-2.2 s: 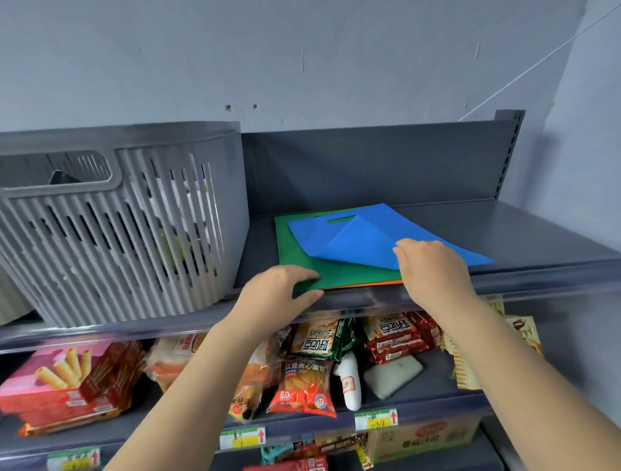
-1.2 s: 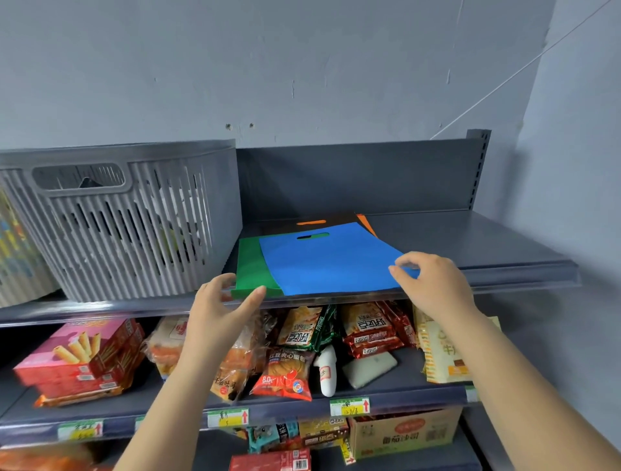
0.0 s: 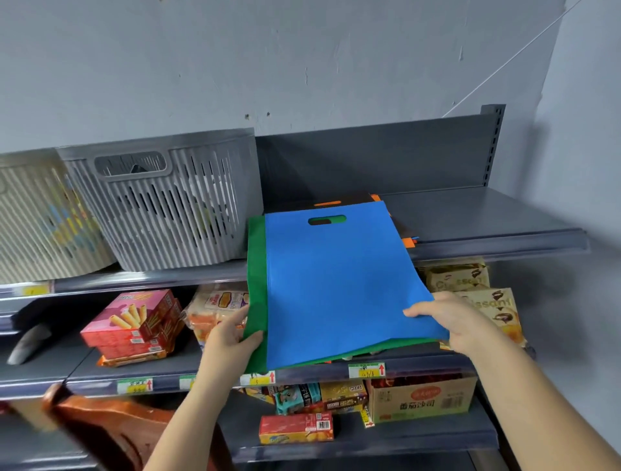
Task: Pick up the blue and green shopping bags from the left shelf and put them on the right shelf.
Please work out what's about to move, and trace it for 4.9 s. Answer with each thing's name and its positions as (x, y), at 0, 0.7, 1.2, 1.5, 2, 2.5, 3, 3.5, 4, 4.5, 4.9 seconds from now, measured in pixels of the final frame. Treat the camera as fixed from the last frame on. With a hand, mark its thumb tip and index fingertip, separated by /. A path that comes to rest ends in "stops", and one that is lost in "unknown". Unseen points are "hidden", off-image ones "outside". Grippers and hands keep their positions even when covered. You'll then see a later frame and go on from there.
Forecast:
blue shopping bag: (342, 280) (434, 383) outside hidden hidden hidden hidden hidden hidden hidden hidden
green shopping bag: (258, 291) (341, 342) outside outside hidden hidden hidden hidden hidden hidden hidden
left hand: (260, 333)/(259, 301) (331, 375)/(339, 340) outside outside unknown
right hand: (403, 315)/(401, 309) outside unknown

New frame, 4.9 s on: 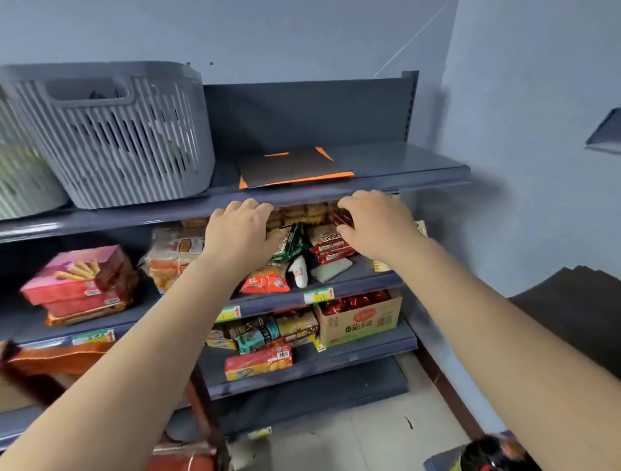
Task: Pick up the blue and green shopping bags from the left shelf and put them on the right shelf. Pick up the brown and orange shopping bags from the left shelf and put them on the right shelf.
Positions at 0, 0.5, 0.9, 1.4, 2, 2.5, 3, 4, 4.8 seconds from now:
brown shopping bag: (289, 166) (289, 166) (290, 169) (283, 165) (295, 169) (294, 177) (302, 181) (328, 165) (493, 263)
orange shopping bag: (306, 179) (306, 179) (306, 179) (276, 175) (270, 184) (253, 177) (254, 175) (246, 129) (379, 180)
left hand: (278, 226)/(269, 204) (249, 187)/(240, 175) (246, 175)/(239, 165) (245, 171)/(244, 166) (263, 191)/(257, 179) (256, 179)/(247, 180) (262, 180)/(252, 174) (219, 162)/(216, 149) (303, 200)/(310, 197)
right hand: (339, 216)/(340, 200) (291, 173)/(292, 168) (290, 169)/(291, 177) (300, 167)/(300, 170) (326, 160)/(326, 163) (327, 163)/(330, 164) (333, 170)/(349, 161) (375, 182)/(372, 171) (555, 342)/(566, 324)

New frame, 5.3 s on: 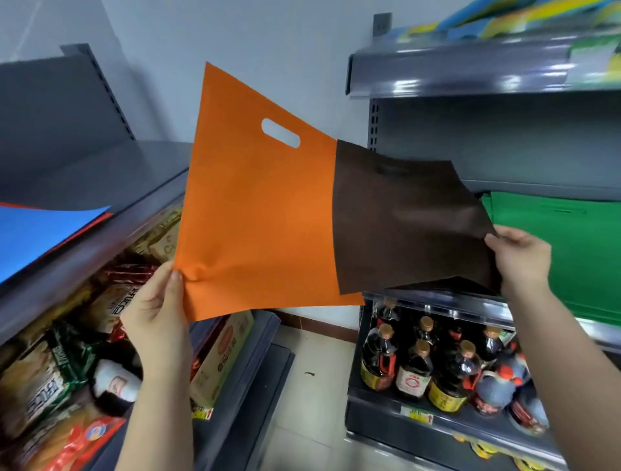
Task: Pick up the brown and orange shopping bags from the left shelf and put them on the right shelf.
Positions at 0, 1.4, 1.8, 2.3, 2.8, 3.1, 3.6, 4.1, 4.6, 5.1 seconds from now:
brown shopping bag: (408, 221) (402, 236) stops
orange shopping bag: (262, 209) (302, 234) (420, 254) outside outside outside outside outside outside hidden
left hand: (173, 272)/(176, 252) (189, 312)/(186, 291) (347, 327)/(346, 304) outside outside outside outside outside outside outside
right hand: (483, 236)/(486, 227) (387, 277)/(383, 268) (574, 310)/(584, 304) outside outside outside outside outside outside (495, 386)/(452, 357)

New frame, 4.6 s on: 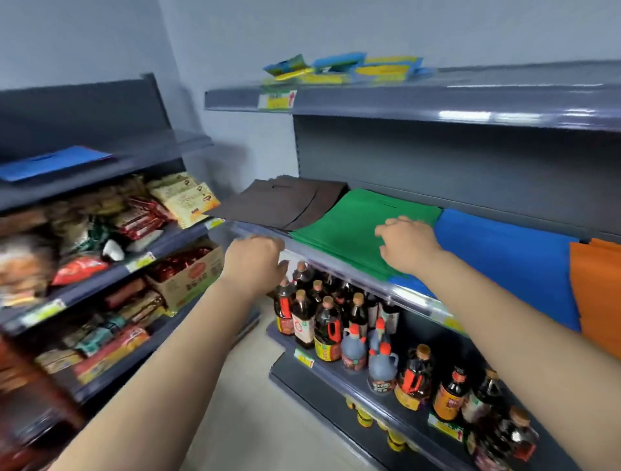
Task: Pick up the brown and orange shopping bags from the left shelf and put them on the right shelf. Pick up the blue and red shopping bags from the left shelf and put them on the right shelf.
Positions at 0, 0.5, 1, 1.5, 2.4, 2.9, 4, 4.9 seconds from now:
blue shopping bag: (50, 162) (50, 162) (50, 162) (50, 162) (37, 144) (46, 142) (63, 158) (83, 203)
red shopping bag: (84, 156) (84, 156) (84, 156) (84, 156) (31, 158) (31, 150) (19, 174) (8, 213)
left hand: (284, 255)/(278, 245) (79, 246)/(77, 237) (23, 219)/(16, 216) (10, 185)/outside (29, 173)/(16, 167) (6, 167)/(14, 163) (31, 195)/(12, 186) (34, 235)/(31, 231)
right hand: (386, 242)/(379, 232) (170, 218)/(171, 212) (88, 196)/(89, 193) (65, 169)/(55, 159) (62, 135)/(68, 142) (89, 138)/(88, 140) (91, 152)/(92, 149) (121, 202)/(118, 200)

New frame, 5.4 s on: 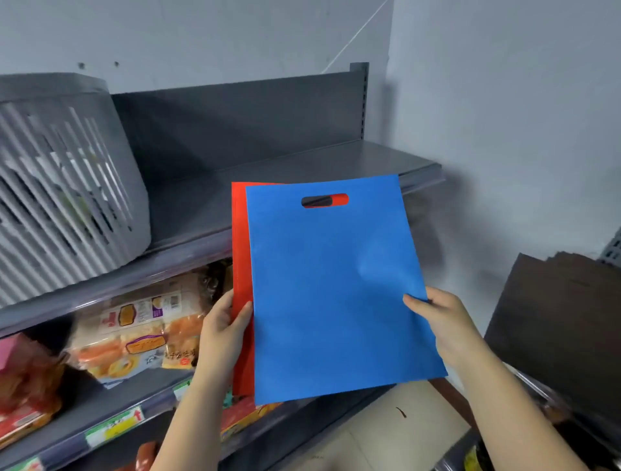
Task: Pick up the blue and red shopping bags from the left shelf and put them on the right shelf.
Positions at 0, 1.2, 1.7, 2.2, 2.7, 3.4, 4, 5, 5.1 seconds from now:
red shopping bag: (243, 286) outside hidden hidden hidden hidden hidden hidden hidden
left hand: (250, 298)/(255, 285) outside unknown

